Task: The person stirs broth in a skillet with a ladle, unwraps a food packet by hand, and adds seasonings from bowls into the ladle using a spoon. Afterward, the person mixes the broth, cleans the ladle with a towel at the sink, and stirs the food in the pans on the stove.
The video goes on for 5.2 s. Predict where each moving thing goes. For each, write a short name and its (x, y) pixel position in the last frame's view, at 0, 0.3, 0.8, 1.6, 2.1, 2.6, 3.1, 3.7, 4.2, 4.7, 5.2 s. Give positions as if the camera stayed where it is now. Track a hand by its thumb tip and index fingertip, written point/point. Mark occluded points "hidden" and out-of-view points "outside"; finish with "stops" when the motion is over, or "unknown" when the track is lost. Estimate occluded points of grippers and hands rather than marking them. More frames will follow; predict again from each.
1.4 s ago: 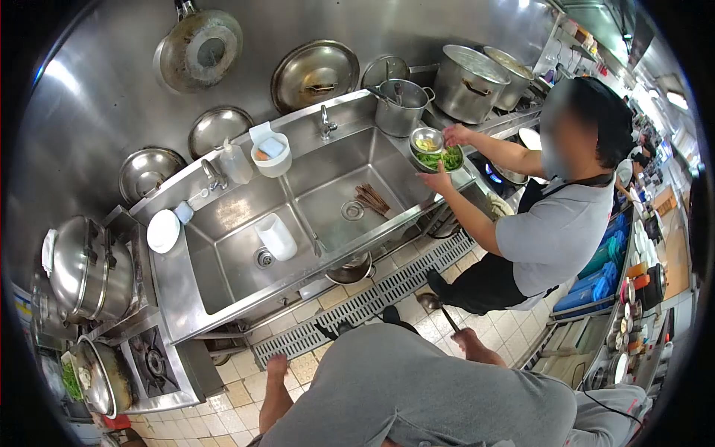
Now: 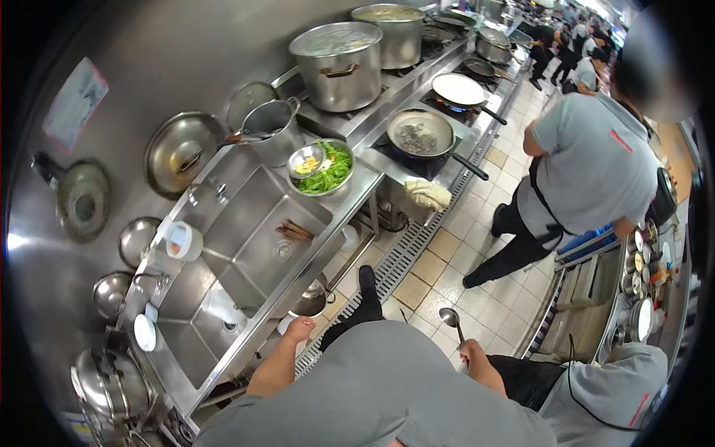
steel ladle with wooden handle: (459, 333) (461, 347) (490, 313) (533, 287) (560, 149) (506, 85) (501, 86) (509, 78) (510, 69) (503, 71) (500, 86)
left hand: (314, 321)/(310, 320) (336, 298)/(333, 299) (432, 199)/(435, 189) (447, 186)/(441, 187) (444, 183)/(439, 182) (443, 183)/(438, 180) (512, 252)/(507, 253) (504, 207)/(498, 213) (516, 220)/(509, 226) (513, 209)/(507, 216) (522, 213)/(516, 221)
right hand: (458, 345)/(458, 351) (462, 358)/(459, 361) (482, 323)/(481, 332) (535, 291)/(532, 297) (557, 163)/(558, 163) (517, 98)/(514, 92) (508, 91)/(508, 94) (517, 80)/(514, 83) (521, 77)/(516, 77) (515, 78)/(509, 75) (507, 89)/(507, 92)

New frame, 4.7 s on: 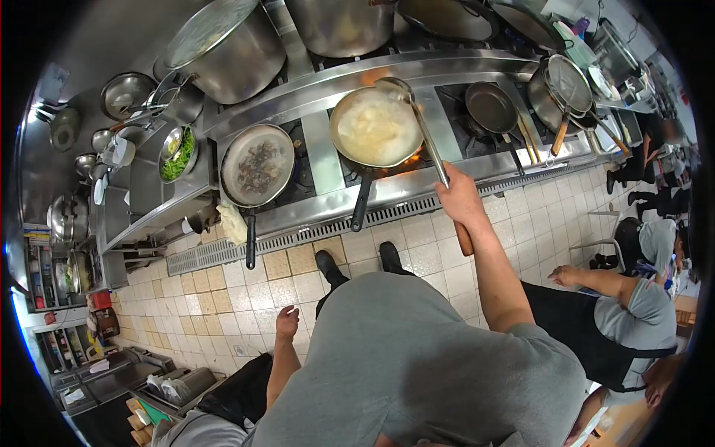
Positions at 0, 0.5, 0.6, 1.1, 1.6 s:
steel ladle with wooden handle: (431, 150) (409, 170) (409, 171) (427, 155) (428, 159)
right hand: (439, 180)/(443, 164) (413, 185)/(413, 187) (417, 186)/(416, 190) (435, 184)/(431, 180) (432, 182)/(435, 168)

